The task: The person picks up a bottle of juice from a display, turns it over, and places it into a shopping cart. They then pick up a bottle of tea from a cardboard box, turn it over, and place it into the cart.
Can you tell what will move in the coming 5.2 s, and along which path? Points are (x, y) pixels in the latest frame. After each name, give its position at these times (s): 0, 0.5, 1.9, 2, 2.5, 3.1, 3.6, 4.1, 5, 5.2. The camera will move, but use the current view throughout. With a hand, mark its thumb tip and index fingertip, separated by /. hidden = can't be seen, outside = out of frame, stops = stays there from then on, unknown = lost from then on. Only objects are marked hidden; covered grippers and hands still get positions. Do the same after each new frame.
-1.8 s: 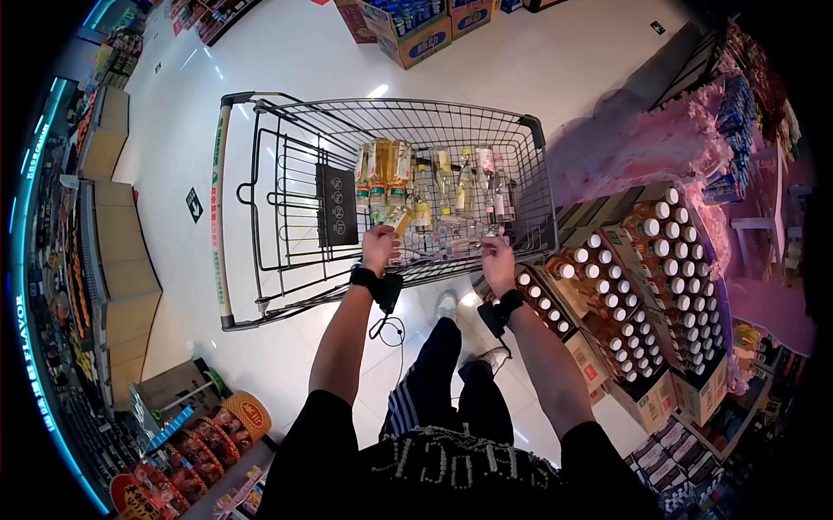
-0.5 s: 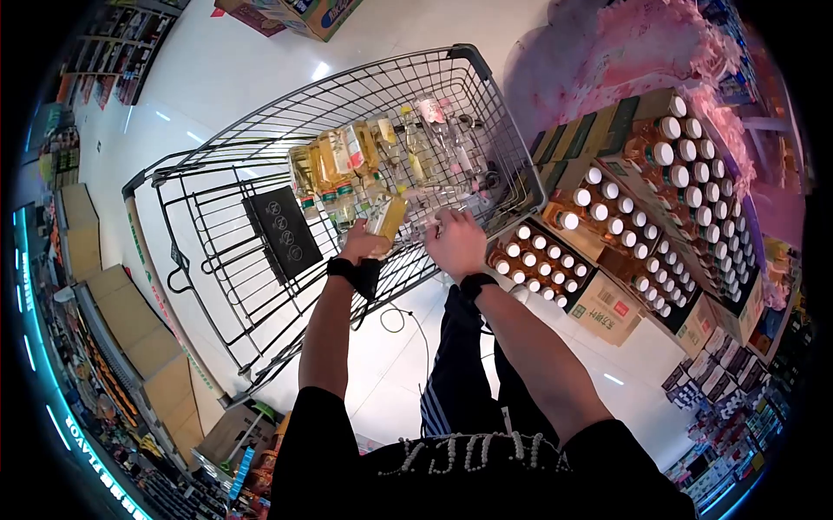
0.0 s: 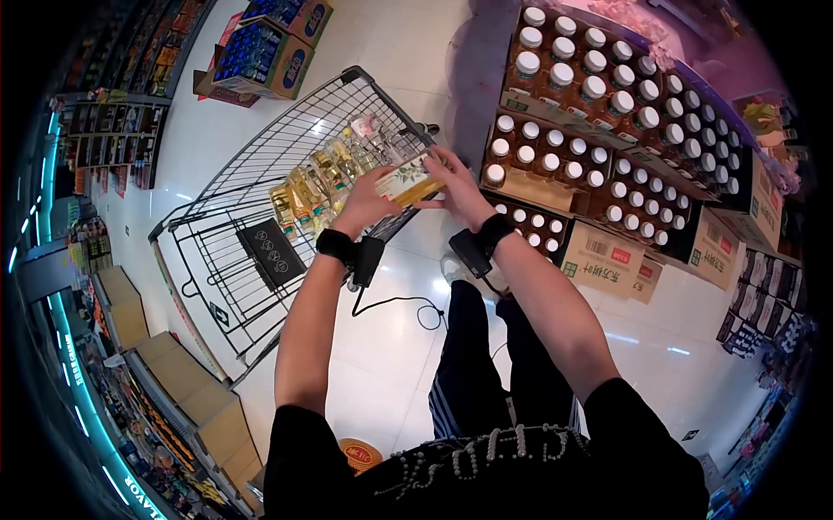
yellow tea bottle with white label: (409, 183) (550, 194) (557, 218) (555, 220) (547, 222) (544, 202) (521, 193) (522, 182) stops
left hand: (400, 206)/(394, 168) (526, 180)/(534, 186) (550, 172)/(564, 181) (547, 173)/(560, 181) (548, 183)/(553, 189) (544, 215)/(549, 187) (514, 201)/(518, 177) (470, 233)/(466, 220) (301, 223)/(303, 219) (310, 217)/(313, 214)
right hand: (431, 158)/(430, 148) (573, 222)/(569, 208) (576, 242)/(559, 229) unknown

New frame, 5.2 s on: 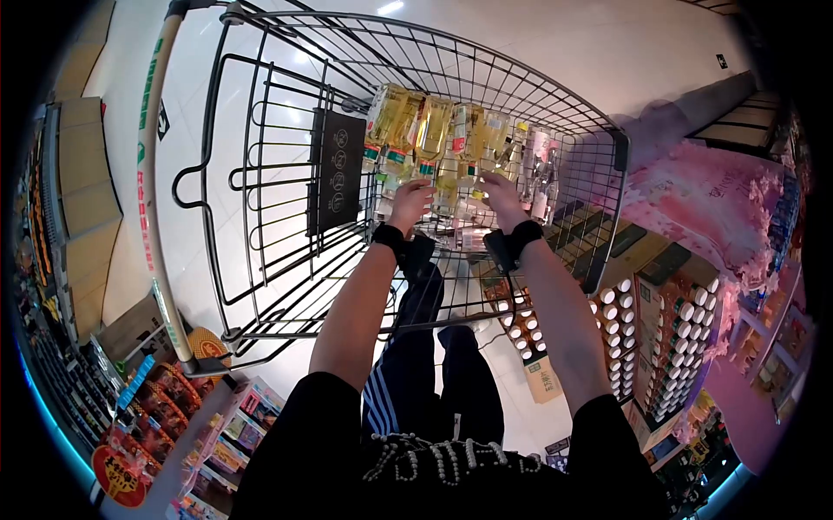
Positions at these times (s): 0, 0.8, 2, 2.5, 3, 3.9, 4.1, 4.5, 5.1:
yellow tea bottle with white label: (467, 140) (483, 152) (582, 453) (583, 469) (586, 472) (582, 456) (563, 428) (560, 389) (611, 351)
left hand: (431, 186)/(431, 179) (467, 171)/(467, 172) (568, 446)/(582, 445) (568, 466)/(582, 463) (574, 469)/(585, 465) (572, 440)/(579, 443) (553, 398)/(556, 406) (551, 360)/(550, 356) (578, 340)/(582, 326)
right hand: (480, 181)/(482, 172) (497, 181)/(491, 185) (626, 476)/(608, 471) (623, 492)/(607, 487) (624, 490)/(613, 478) (619, 466)/(611, 456) (593, 441)/(588, 430) (581, 401)/(581, 394) (606, 348)/(616, 344)

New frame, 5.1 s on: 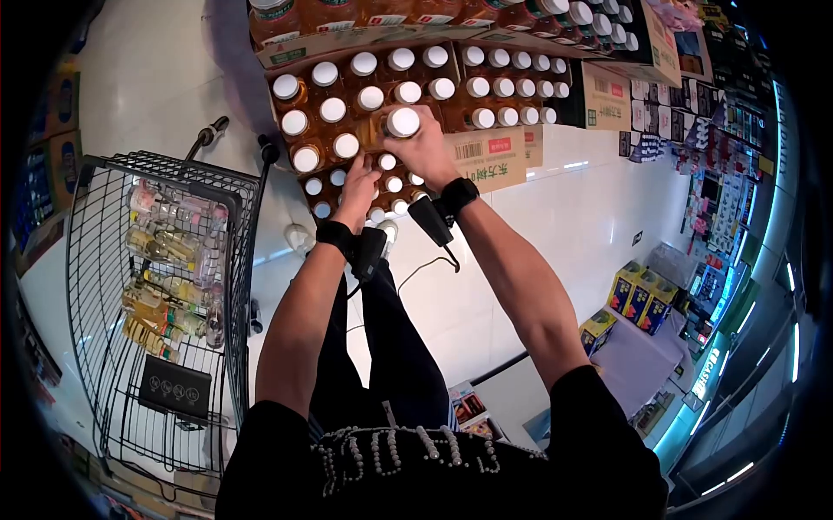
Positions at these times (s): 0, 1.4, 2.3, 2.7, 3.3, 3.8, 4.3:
yellow tea bottle with white label: (154, 302) (154, 302) (158, 295) (143, 320) (406, 360) (508, 357) (586, 398)
left hand: (376, 166)/(367, 145) (167, 333)/(169, 316) (174, 291)/(175, 292) (158, 320)/(162, 319) (376, 412)/(390, 406) (515, 419)/(482, 401) unknown
right hand: (385, 137)/(391, 108) (231, 318)/(216, 313) (186, 307)/(185, 300) (161, 334)/(160, 324) (526, 332)/(507, 254) (558, 322)/(530, 306) (593, 394)/(569, 376)

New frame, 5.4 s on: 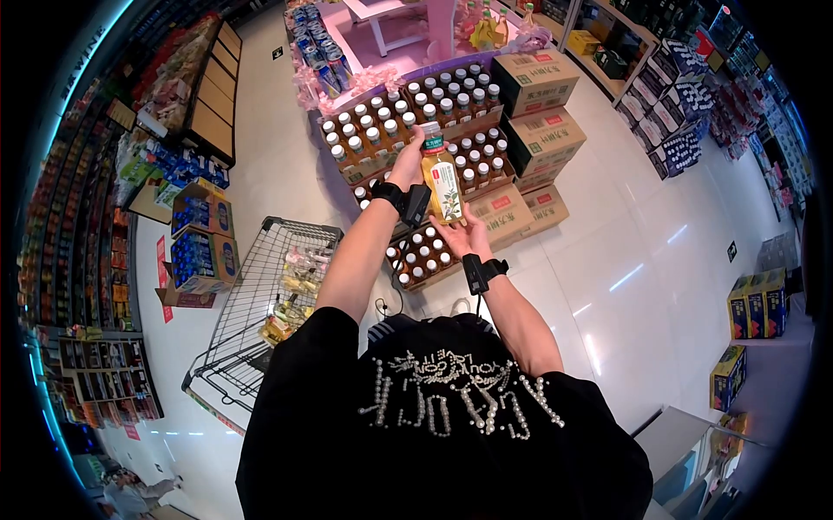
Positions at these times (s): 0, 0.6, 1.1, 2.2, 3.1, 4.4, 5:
yellow tea bottle with white label: (442, 183) (436, 182) (422, 208) (420, 198) stops
amber tea bottle with red-patterned label: (279, 326) (279, 326) (279, 326) (279, 326) (279, 326) (275, 325) (280, 270)
left hand: (416, 121)/(441, 132) (417, 133)/(435, 142) (420, 202)/(417, 200) (423, 199)/(418, 188) (309, 259)/(306, 256) (281, 329)/(290, 329) (280, 286)/(289, 287)
right hand: (467, 202)/(456, 195) (463, 201)/(450, 199) (436, 218)/(438, 214) (425, 207)/(428, 199) (360, 225)/(354, 224) (301, 292)/(302, 293) (328, 245)/(324, 246)

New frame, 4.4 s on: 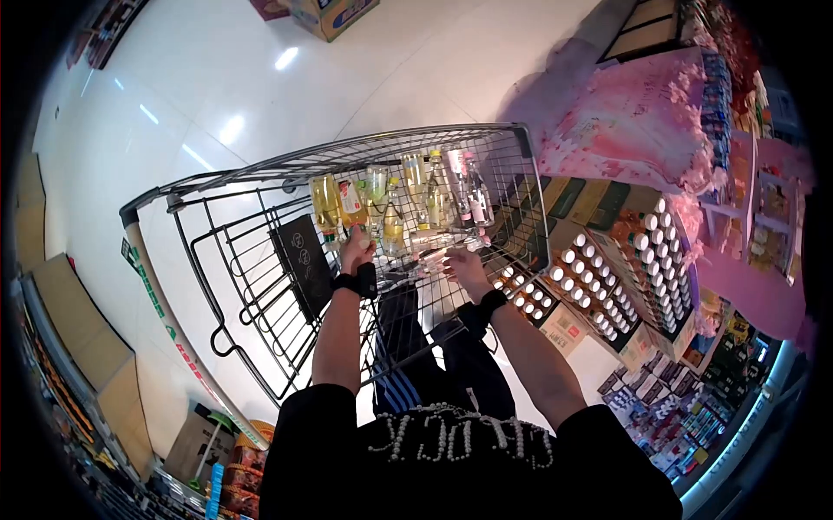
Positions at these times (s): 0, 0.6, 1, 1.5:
amber tea bottle with red-patterned label: (350, 203) (518, 293) (593, 371) (567, 408)
left hand: (355, 220)/(362, 228) (507, 328)/(502, 326) (583, 387)/(571, 390) (593, 408)/(591, 392)
right hand: (452, 257)/(446, 252) (559, 319)/(553, 309) (621, 359)/(607, 353) (580, 414)/(570, 405)

